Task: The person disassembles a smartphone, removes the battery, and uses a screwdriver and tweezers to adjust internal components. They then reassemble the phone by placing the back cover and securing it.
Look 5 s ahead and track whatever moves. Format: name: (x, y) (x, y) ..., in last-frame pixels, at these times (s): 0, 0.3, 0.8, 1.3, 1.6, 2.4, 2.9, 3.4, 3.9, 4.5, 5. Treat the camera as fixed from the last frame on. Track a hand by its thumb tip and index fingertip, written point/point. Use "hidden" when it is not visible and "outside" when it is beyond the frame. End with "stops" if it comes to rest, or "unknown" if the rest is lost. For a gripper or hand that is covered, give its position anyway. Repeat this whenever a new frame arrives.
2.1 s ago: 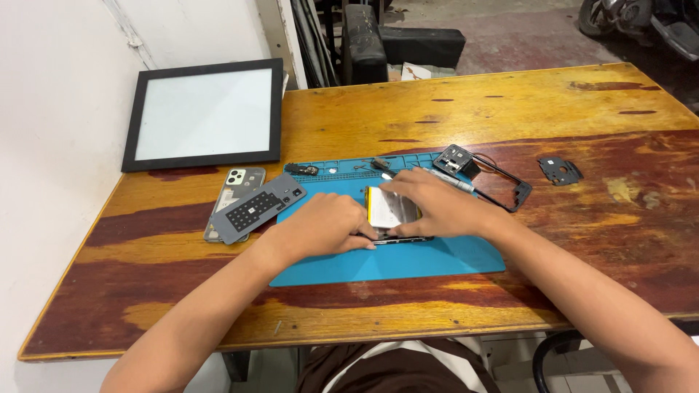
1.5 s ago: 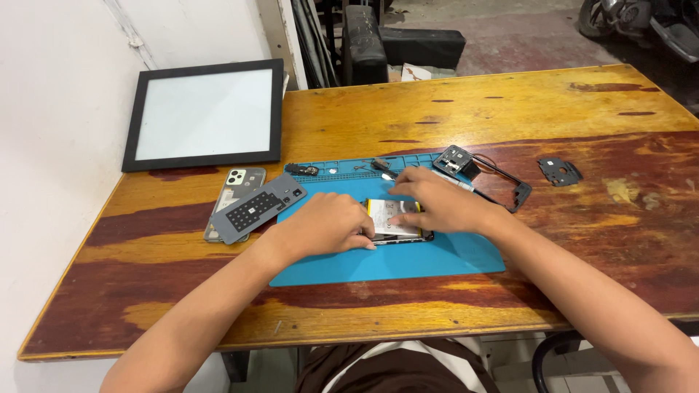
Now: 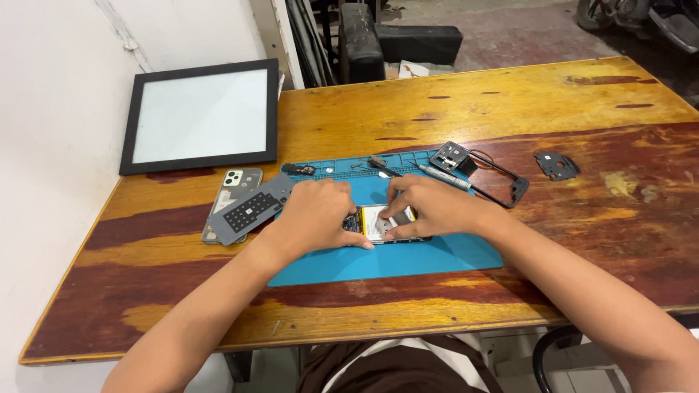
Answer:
left hand: (366, 256)/(344, 217) (368, 255)/(338, 223) (386, 263)/(350, 227) (366, 253)/(343, 215) (360, 253)/(351, 215) (360, 263)/(347, 213) (358, 262)/(348, 212) (358, 256)/(344, 214) stops
right hand: (392, 241)/(387, 221) (392, 241)/(386, 219) (392, 240)/(387, 221) (380, 241)/(361, 215) (376, 250)/(369, 218) (374, 244)/(363, 215) stops

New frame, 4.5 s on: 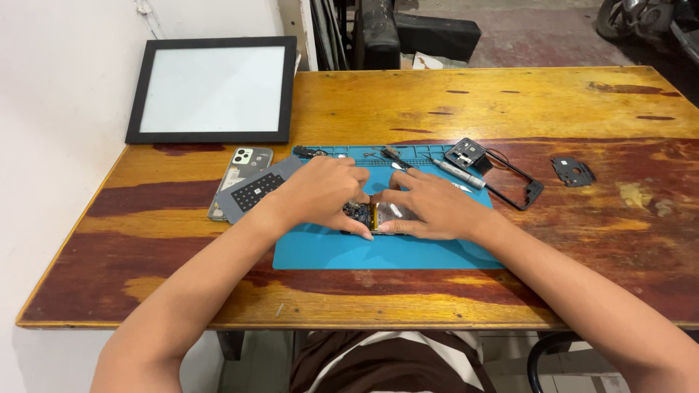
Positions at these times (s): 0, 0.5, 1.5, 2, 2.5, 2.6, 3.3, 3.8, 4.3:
silver phone battery with yellow edges: (398, 215) (400, 214) (376, 212) (362, 222) (363, 221) (365, 222) (355, 223) (372, 225) (396, 216)
left hand: (367, 245)/(362, 201) (367, 244)/(361, 203) (365, 237)/(345, 206) (356, 248)/(347, 193) (355, 249)/(344, 196) (356, 248)/(343, 196) (357, 241)/(346, 194) (361, 245)/(349, 198) (367, 247)/(364, 206)
right hand: (380, 235)/(376, 203) (380, 233)/(374, 203) (375, 226)/(371, 202) (375, 237)/(367, 203) (376, 230)/(367, 201) (377, 232)/(368, 202) (370, 241)/(366, 202) (371, 248)/(370, 206) (408, 205)/(404, 167)

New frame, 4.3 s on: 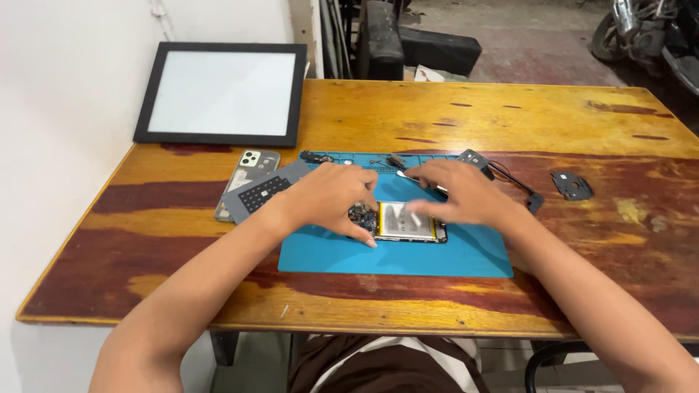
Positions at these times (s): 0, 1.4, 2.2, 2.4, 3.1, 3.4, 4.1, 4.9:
opened smartphone body: (396, 222) (375, 223) stops
small black phone speaker module: (317, 157) hidden (319, 157) (317, 155) (342, 165) (353, 180) (358, 179) (364, 180)
silver metal tweezers: (426, 184) (438, 184) (448, 183) (430, 172) (426, 163) (409, 177) (400, 181) (400, 181)
small black-handled brush: (404, 168) (415, 171) (455, 162) stops
left hand: (370, 251)/(368, 210) (366, 201)/(343, 196) (316, 143)/(310, 145) (313, 147)/(312, 144) (343, 157)/(344, 153) (355, 171)/(352, 170) (362, 172)/(358, 170) (376, 174)/(377, 156)
right hand: (412, 211)/(409, 173) (442, 179)/(443, 166) (444, 203)/(442, 191) (442, 191)/(432, 176) (444, 175)/(421, 156) (432, 187)/(404, 171) (419, 190)/(395, 175) (415, 185)/(394, 174)

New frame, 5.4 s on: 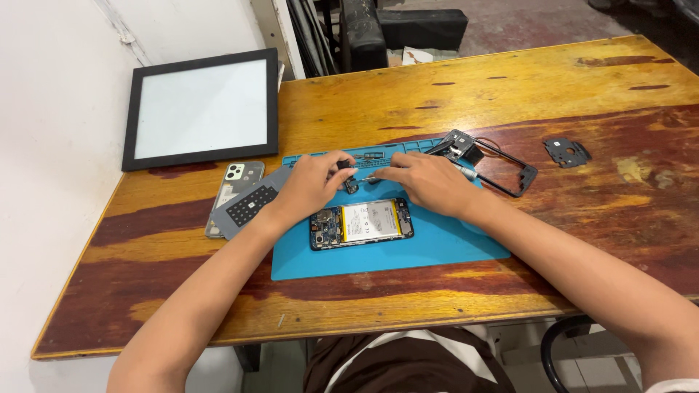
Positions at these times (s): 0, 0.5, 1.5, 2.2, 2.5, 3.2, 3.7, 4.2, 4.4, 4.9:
right hand: (402, 180)/(373, 173) (396, 181)/(371, 175) (403, 182)/(373, 176) (399, 181)/(377, 174) (399, 185)/(370, 178) (392, 184)/(373, 175) (390, 193)/(369, 177) (386, 192)/(371, 180) (385, 188)/(372, 181) (393, 185)/(371, 180)

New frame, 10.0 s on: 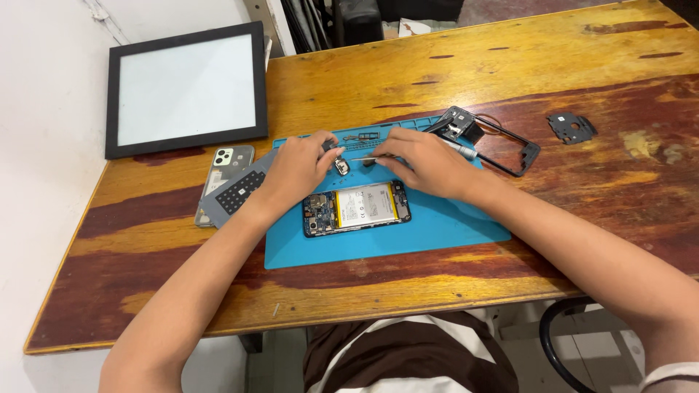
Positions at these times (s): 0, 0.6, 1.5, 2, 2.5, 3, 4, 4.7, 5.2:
silver metal tweezers: (375, 158) (380, 156) (377, 157) (378, 149) (385, 139) (370, 161) stops
left hand: (341, 151)/(335, 145) (342, 151)/(337, 145) (341, 150)/(337, 143) (341, 150)/(336, 143) (340, 152)/(337, 147) (336, 163)/(330, 157) (338, 163)/(340, 156) stops
right hand: (378, 165)/(373, 155) (379, 163)/(370, 157) (377, 166)/(368, 160) (379, 152)/(374, 153) (384, 142)/(379, 141) (390, 166)/(370, 155) (401, 166)/(374, 153) (393, 166)/(371, 153) (393, 165)/(367, 152)

